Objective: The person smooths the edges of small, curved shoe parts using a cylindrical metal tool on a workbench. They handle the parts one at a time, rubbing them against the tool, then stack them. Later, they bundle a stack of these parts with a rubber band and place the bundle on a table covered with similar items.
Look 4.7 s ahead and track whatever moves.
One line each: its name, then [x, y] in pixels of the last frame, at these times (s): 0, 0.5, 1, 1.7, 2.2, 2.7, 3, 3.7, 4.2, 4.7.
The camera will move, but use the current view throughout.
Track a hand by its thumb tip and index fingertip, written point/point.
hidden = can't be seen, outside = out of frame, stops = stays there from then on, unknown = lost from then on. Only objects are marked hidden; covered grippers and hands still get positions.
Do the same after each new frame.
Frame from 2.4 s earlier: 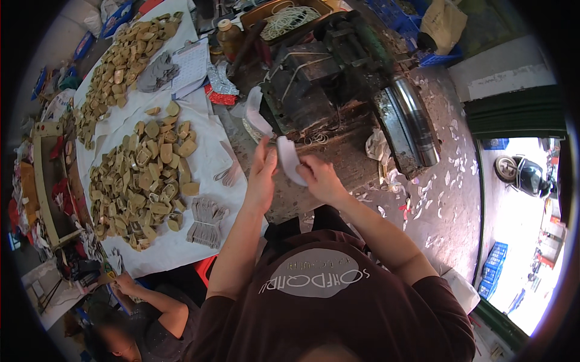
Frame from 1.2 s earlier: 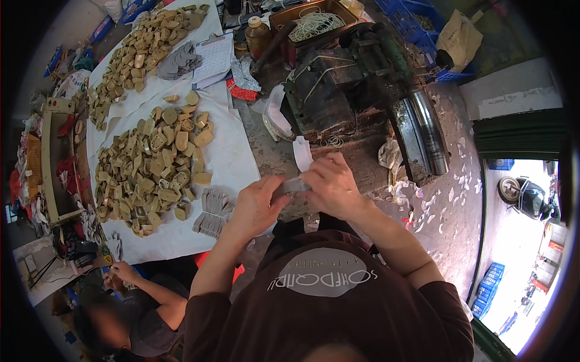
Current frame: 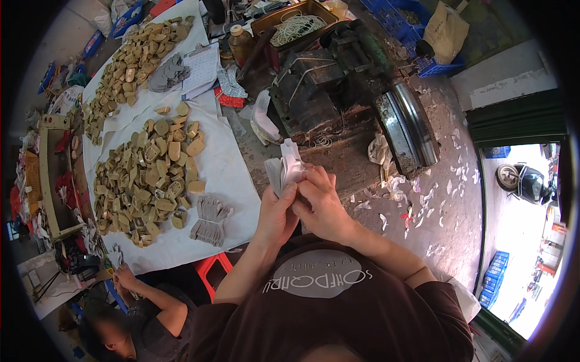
stack of white curved shoe parts: [282, 174] [282, 188] [304, 199] [281, 186] [282, 183] [284, 182] [291, 183] [281, 194] [290, 200] [285, 174]
left hand: [282, 181]/[302, 167] [258, 171]/[284, 160] [287, 178]/[305, 173] [286, 190]/[279, 165] [284, 192]/[281, 168] [290, 191]/[284, 168] [293, 198]/[290, 174] [286, 197]/[286, 188] [292, 190]/[297, 188] [283, 163]/[276, 160]
right hand: [295, 200]/[297, 192] [338, 183]/[338, 182] [326, 199]/[322, 184] [287, 211]/[282, 197] [289, 193]/[294, 169] [297, 191]/[300, 172] [301, 187]/[306, 162] [339, 190]/[339, 129] [293, 180]/[290, 164] [310, 183]/[307, 164]

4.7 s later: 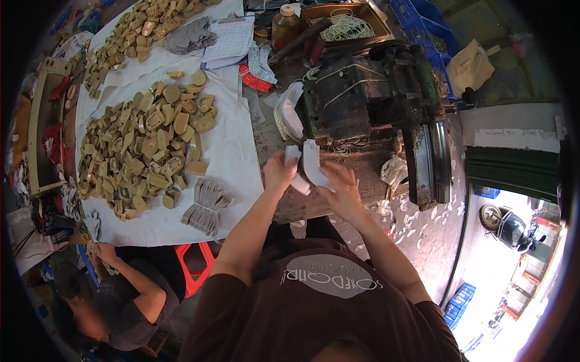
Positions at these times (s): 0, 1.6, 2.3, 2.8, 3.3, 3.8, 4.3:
bundle of grey curved shoe parts: [208, 207] [269, 201] [271, 195] [264, 190] [203, 175] [253, 189] [268, 193]
thin white band: [207, 207] [272, 200] [282, 212] [270, 213] [324, 210] [381, 24] hidden
left hand: [294, 161]/[287, 155] [248, 208]/[279, 186] [260, 191]/[274, 179] [266, 189]/[269, 178] [177, 161]/[204, 148] [225, 173]/[260, 166] [277, 217]/[277, 198]
right hand: [323, 190]/[324, 170] [296, 211]/[300, 185] [287, 218]/[294, 213] [270, 226]/[280, 219] [327, 221]/[323, 220] [403, 38]/[418, 15] [274, 218]/[247, 181]

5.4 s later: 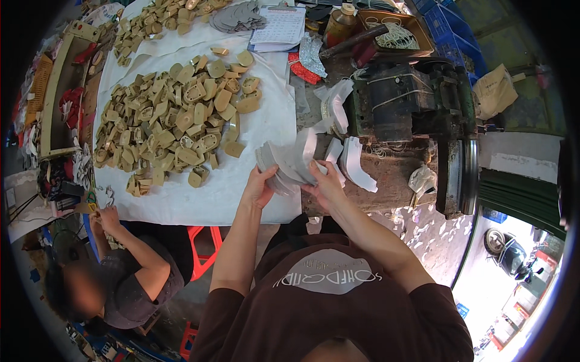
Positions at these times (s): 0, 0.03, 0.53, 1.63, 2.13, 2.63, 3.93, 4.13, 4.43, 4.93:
bundle of grey curved shoe parts: [283, 167] [278, 167] [282, 174] [294, 171] [321, 178] [322, 183] [330, 190] [327, 193] [327, 189] [326, 187]
left hand: [276, 166]/[276, 155] [275, 165]/[275, 155] [279, 177]/[279, 163] [306, 177]/[305, 162] [317, 196]/[318, 166] [328, 200]/[330, 172] [324, 206]/[326, 174] [332, 213]/[336, 181] [328, 210]/[331, 176] [320, 205]/[323, 172]
right hand: [312, 162]/[312, 161] [312, 162]/[314, 160] [304, 190]/[313, 164] [312, 196]/[314, 178] [332, 187]/[331, 185] [333, 186]/[330, 185] [340, 193]/[340, 194] stops

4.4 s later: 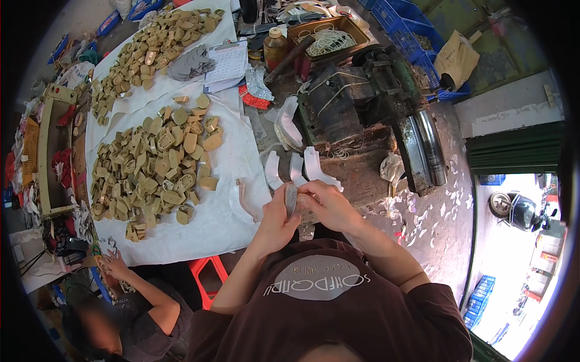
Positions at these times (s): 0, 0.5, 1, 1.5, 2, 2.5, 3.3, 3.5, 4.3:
bundle of grey curved shoe parts: [290, 199] [290, 197] [299, 198] [299, 202] [290, 215] [296, 192] stops
left hand: [297, 217]/[293, 187] [290, 215]/[284, 185] [305, 208]/[309, 193] [294, 191]/[311, 187] [279, 185]/[307, 184] [297, 195]/[299, 180] [303, 199]/[304, 181] [302, 197]/[310, 186] [300, 197]/[304, 184]
right hand: [302, 198]/[300, 195] [301, 199]/[301, 199] [308, 198]/[307, 198] [308, 198]/[307, 199] [313, 191]/[311, 186] [307, 197]/[308, 194] [312, 198]/[311, 198] [310, 198]/[309, 200] [312, 196]/[312, 197]

